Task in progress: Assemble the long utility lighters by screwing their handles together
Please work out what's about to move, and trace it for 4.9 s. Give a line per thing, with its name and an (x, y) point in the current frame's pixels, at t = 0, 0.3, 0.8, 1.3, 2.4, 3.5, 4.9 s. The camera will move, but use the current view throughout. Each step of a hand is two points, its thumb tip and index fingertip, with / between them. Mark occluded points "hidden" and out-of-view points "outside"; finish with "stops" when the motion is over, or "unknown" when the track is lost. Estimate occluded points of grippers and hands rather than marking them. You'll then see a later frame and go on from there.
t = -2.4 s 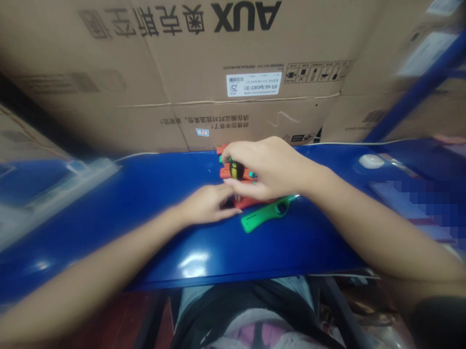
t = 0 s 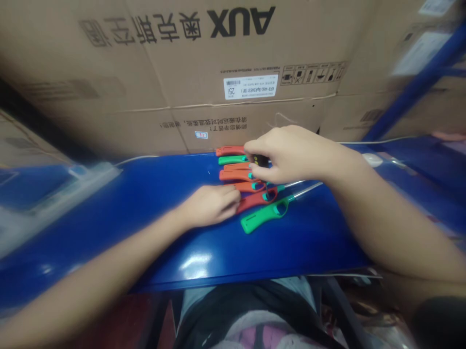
black and yellow stubby screwdriver: (261, 161) (262, 162) (261, 161) (257, 158) (235, 163) (236, 166) (231, 168)
orange utility lighter: (248, 187) (248, 187) (248, 187) (248, 187) (245, 192) (246, 196) (236, 197)
left hand: (237, 204)/(234, 205) (236, 195)/(230, 198) (207, 171)/(202, 176) (219, 181)/(216, 180) (237, 202)/(233, 196) (239, 207)/(236, 199) (239, 207)/(242, 197)
right hand: (255, 166)/(256, 165) (254, 167)/(257, 167) (255, 168)/(256, 166) (251, 164)/(249, 161) (226, 168)/(228, 159) (227, 169)/(227, 163) (228, 167)/(219, 161)

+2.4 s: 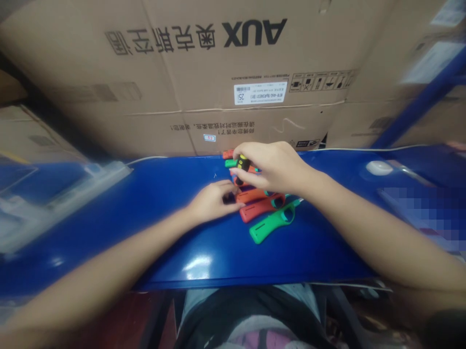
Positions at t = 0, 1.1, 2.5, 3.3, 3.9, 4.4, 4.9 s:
orange utility lighter: (253, 195) (254, 199) (244, 199) stops
left hand: (243, 205)/(239, 198) (245, 209)/(242, 202) (245, 210)/(248, 200) (244, 210)/(249, 198) (244, 210)/(249, 198) (243, 210)/(245, 202) (244, 210)/(243, 202)

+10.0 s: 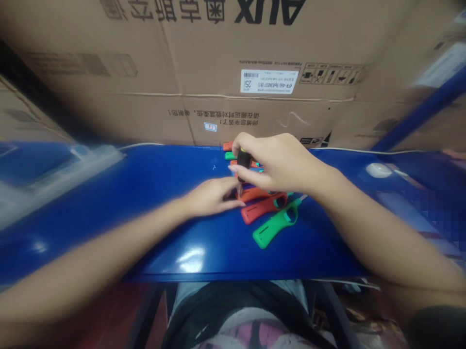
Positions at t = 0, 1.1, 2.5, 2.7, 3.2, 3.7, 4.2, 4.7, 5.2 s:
black and yellow stubby screwdriver: (243, 161) (260, 154) (260, 155) (260, 156) (259, 158) (260, 158) (262, 156) (265, 152) (264, 150)
left hand: (245, 205)/(238, 197) (243, 195)/(240, 197) (243, 201)/(237, 198) (240, 196)/(237, 197) (240, 198)/(234, 198) (243, 197)/(234, 196) (244, 188)/(233, 188) (216, 159)/(211, 164) (213, 161)/(208, 165)
right hand: (239, 168)/(236, 157) (255, 160)/(254, 153) (257, 160)/(253, 154) (258, 161)/(253, 155) (257, 162)/(252, 156) (258, 163)/(255, 158) (259, 160)/(256, 156) (263, 158)/(262, 154) (261, 155)/(262, 152)

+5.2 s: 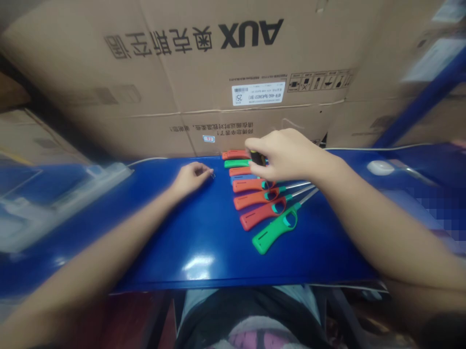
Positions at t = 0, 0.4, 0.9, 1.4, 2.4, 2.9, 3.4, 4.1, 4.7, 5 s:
black and yellow stubby screwdriver: (257, 158) (247, 153) (241, 161) (241, 161) (231, 158) stops
left hand: (213, 170)/(209, 174) (235, 188)/(236, 181) (239, 196)/(241, 191) (239, 197)/(241, 189) (240, 199)/(242, 190) (240, 199)/(240, 190) (240, 198)/(239, 191) stops
right hand: (254, 163)/(255, 159) (241, 157)/(241, 152) (237, 165)/(236, 161) (235, 166)/(235, 161) (228, 162)/(225, 157) (230, 161)/(227, 157) (230, 161)/(226, 155) (231, 159)/(226, 153) (230, 161)/(226, 159) (230, 163)/(225, 155)

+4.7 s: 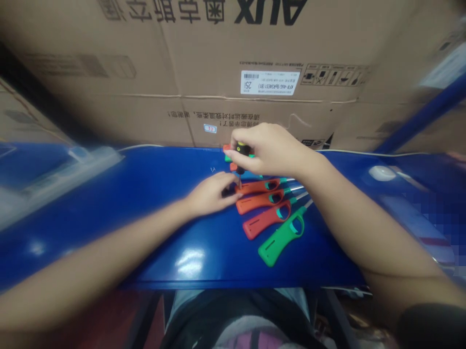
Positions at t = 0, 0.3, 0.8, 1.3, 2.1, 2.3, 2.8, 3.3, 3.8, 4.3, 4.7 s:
black and yellow stubby screwdriver: (242, 155) (239, 153) (241, 153) (242, 153) (238, 154) (239, 155) (241, 154) (241, 153) (242, 152) (241, 150) (269, 139)
right hand: (236, 154)/(231, 151) (236, 156)/(229, 147) (237, 157)/(231, 150) (237, 153)/(235, 147) (238, 159)/(231, 152) (239, 159)/(233, 152) (240, 157)/(233, 151) (241, 156)/(232, 147) (240, 156)/(232, 147) (239, 155)/(232, 144) (264, 144)/(267, 145)

